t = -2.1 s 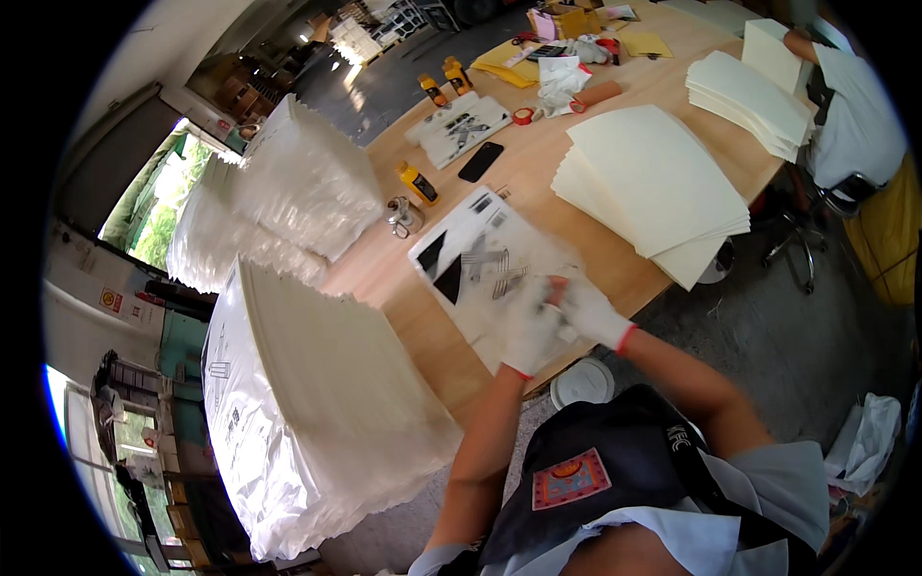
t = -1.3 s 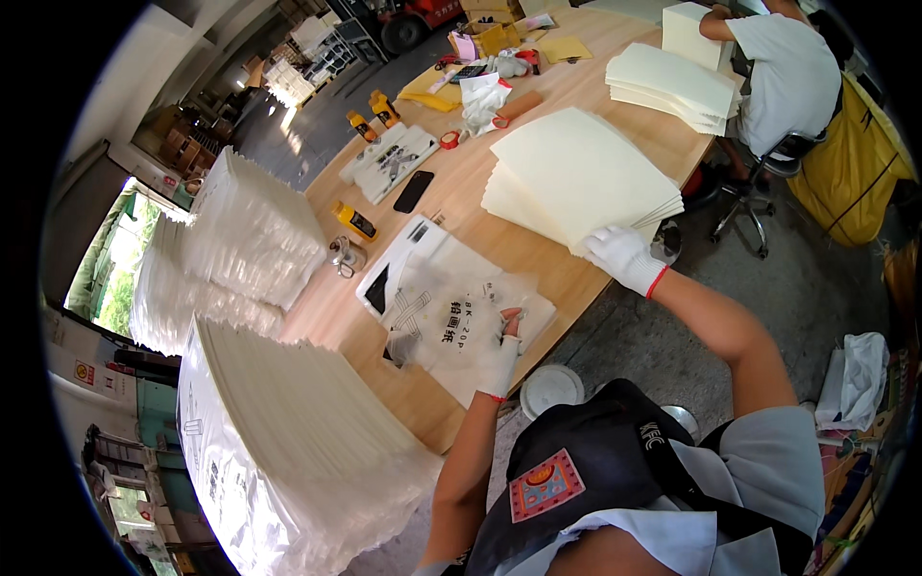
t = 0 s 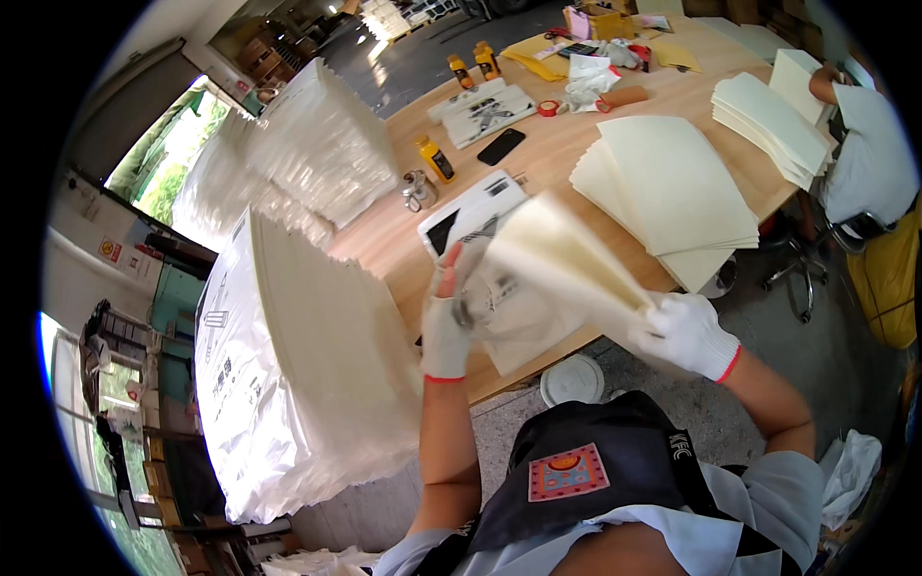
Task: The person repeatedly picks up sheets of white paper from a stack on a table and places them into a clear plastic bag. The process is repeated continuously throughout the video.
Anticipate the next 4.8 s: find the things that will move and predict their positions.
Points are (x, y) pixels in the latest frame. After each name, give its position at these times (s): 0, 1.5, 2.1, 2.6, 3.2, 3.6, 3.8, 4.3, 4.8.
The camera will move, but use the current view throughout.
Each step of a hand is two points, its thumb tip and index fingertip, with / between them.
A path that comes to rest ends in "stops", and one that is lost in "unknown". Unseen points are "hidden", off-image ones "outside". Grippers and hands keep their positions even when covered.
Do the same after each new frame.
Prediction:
clear printed plastic bag: (497, 292) (535, 343) (531, 323) (513, 315) (227, 356) stops
bundle of white paper sheets: (569, 266) (532, 341) (527, 315) (510, 308) (226, 346) stops
left hand: (463, 275)/(467, 249) (524, 457)/(513, 462) (500, 434)/(497, 437) (495, 375)/(486, 385) (212, 474)/(216, 467) (495, 427)/(497, 422) (536, 345)/(528, 346) (543, 319)/(537, 321) (540, 318)/(534, 313)
right hand: (639, 330)/(646, 320) (638, 407)/(644, 399) (635, 359)/(640, 364) (587, 353)/(574, 342) (270, 341)/(326, 332) (511, 414)/(519, 405) (583, 392)/(593, 390) (591, 382)/(596, 385) (560, 350)/(559, 359)

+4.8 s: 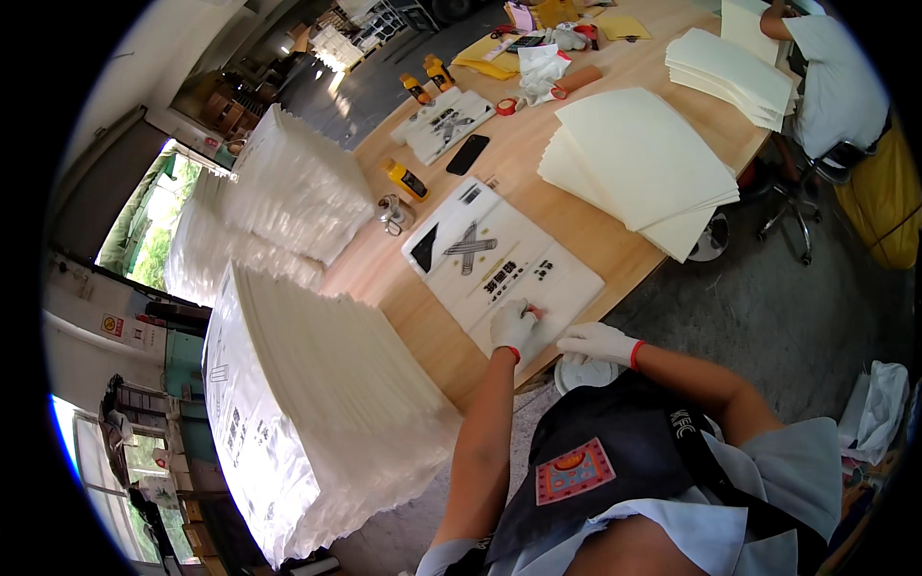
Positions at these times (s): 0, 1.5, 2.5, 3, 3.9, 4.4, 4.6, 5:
clear printed plastic bag: (498, 274) (530, 262) (495, 269) (510, 293) (490, 271) (514, 311) (524, 318) (536, 331)
bundle of white paper sheets: (644, 156) (644, 156) (638, 223) (616, 224) (527, 278) (526, 318) (538, 331) (539, 328)
left hand: (537, 314)/(531, 311) (609, 334)/(616, 315) (575, 254)/(591, 249) (635, 333)/(614, 285) (597, 328)/(605, 299) (567, 379)/(564, 361) (522, 421)/(517, 419) (555, 442)/(550, 440)
right hand: (561, 342)/(564, 351) (573, 303)/(566, 298) (619, 305)/(620, 286) (629, 281)/(623, 271) (551, 307)/(551, 292) (605, 312)/(610, 301) (626, 336)/(632, 332) (638, 379)/(642, 374)

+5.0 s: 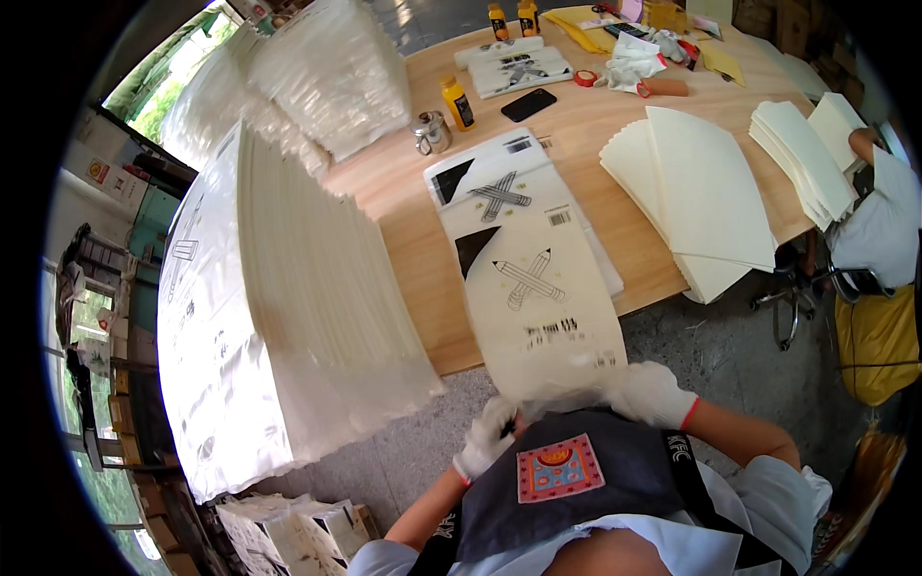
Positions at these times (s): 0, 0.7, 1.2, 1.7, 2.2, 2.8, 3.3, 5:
clear printed plastic bag: (545, 310) (513, 283) (172, 302) (189, 303) stops
bundle of white paper sheets: (545, 307) (511, 276) (166, 286) (190, 294) stops
clear printed plastic bag: (504, 192) (504, 192) (504, 192) (504, 192) (504, 192) (597, 258) (585, 264) (650, 251)
bundle of white paper sheets: (707, 187) (707, 187) (707, 187) (707, 187) (707, 187) (707, 187) (707, 187) (644, 272)
left hand: (520, 426)/(516, 423) (507, 354)/(501, 355) (145, 438)/(140, 424) (336, 411)/(315, 405) (546, 314)/(539, 304) (538, 262)/(534, 269) (500, 210)/(501, 197) (580, 280)/(590, 278)
right hand: (621, 394)/(624, 390) (585, 339)/(569, 334) (247, 294)/(287, 297) (318, 433)/(299, 414) (580, 358)/(575, 348) (573, 310)/(568, 307) (570, 276)/(576, 272) (695, 309)/(692, 300)

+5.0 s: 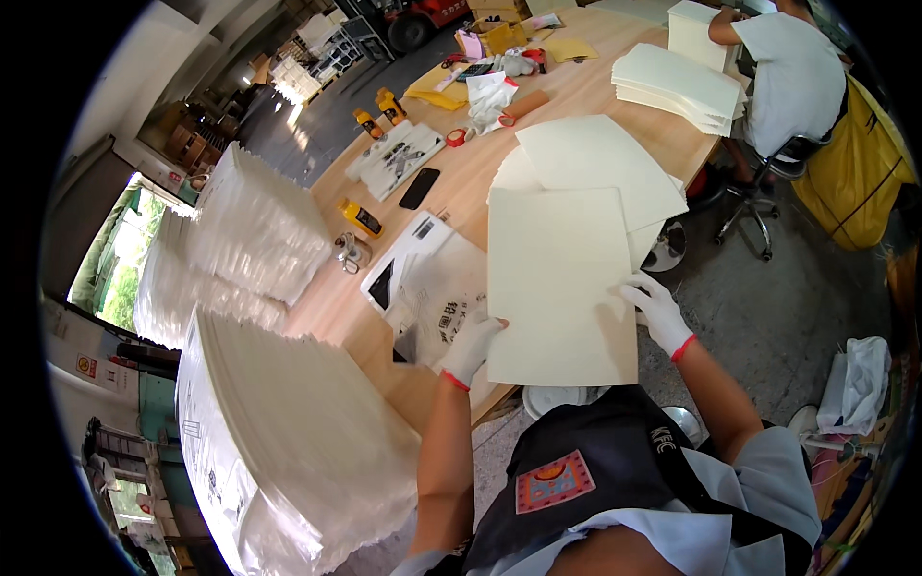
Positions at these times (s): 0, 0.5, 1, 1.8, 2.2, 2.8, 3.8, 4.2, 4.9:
clear printed plastic bag: (439, 305) (478, 331) (390, 361) (427, 350) (451, 363) (458, 365) (457, 351) (434, 370) (216, 465)
bundle of white paper sheets: (562, 285) (596, 260) (535, 338) (481, 345) (494, 365) (472, 355) (472, 340) (458, 351) (197, 475)
left hand: (511, 322)/(522, 315) (597, 359)/(582, 313) (527, 366)/(517, 318) (527, 372)/(526, 358) (491, 443)/(484, 445) (476, 445)/(472, 448) (495, 458)/(504, 461) (466, 418)/(465, 422) outside/(236, 571)
right hand: (624, 289)/(620, 282) (600, 308)/(601, 303) (576, 347)/(580, 335) (540, 374)/(532, 355) (587, 362)/(592, 358) (582, 359)/(591, 368) (581, 380)/(581, 382) (552, 364)/(547, 369) (230, 443)/(264, 444)

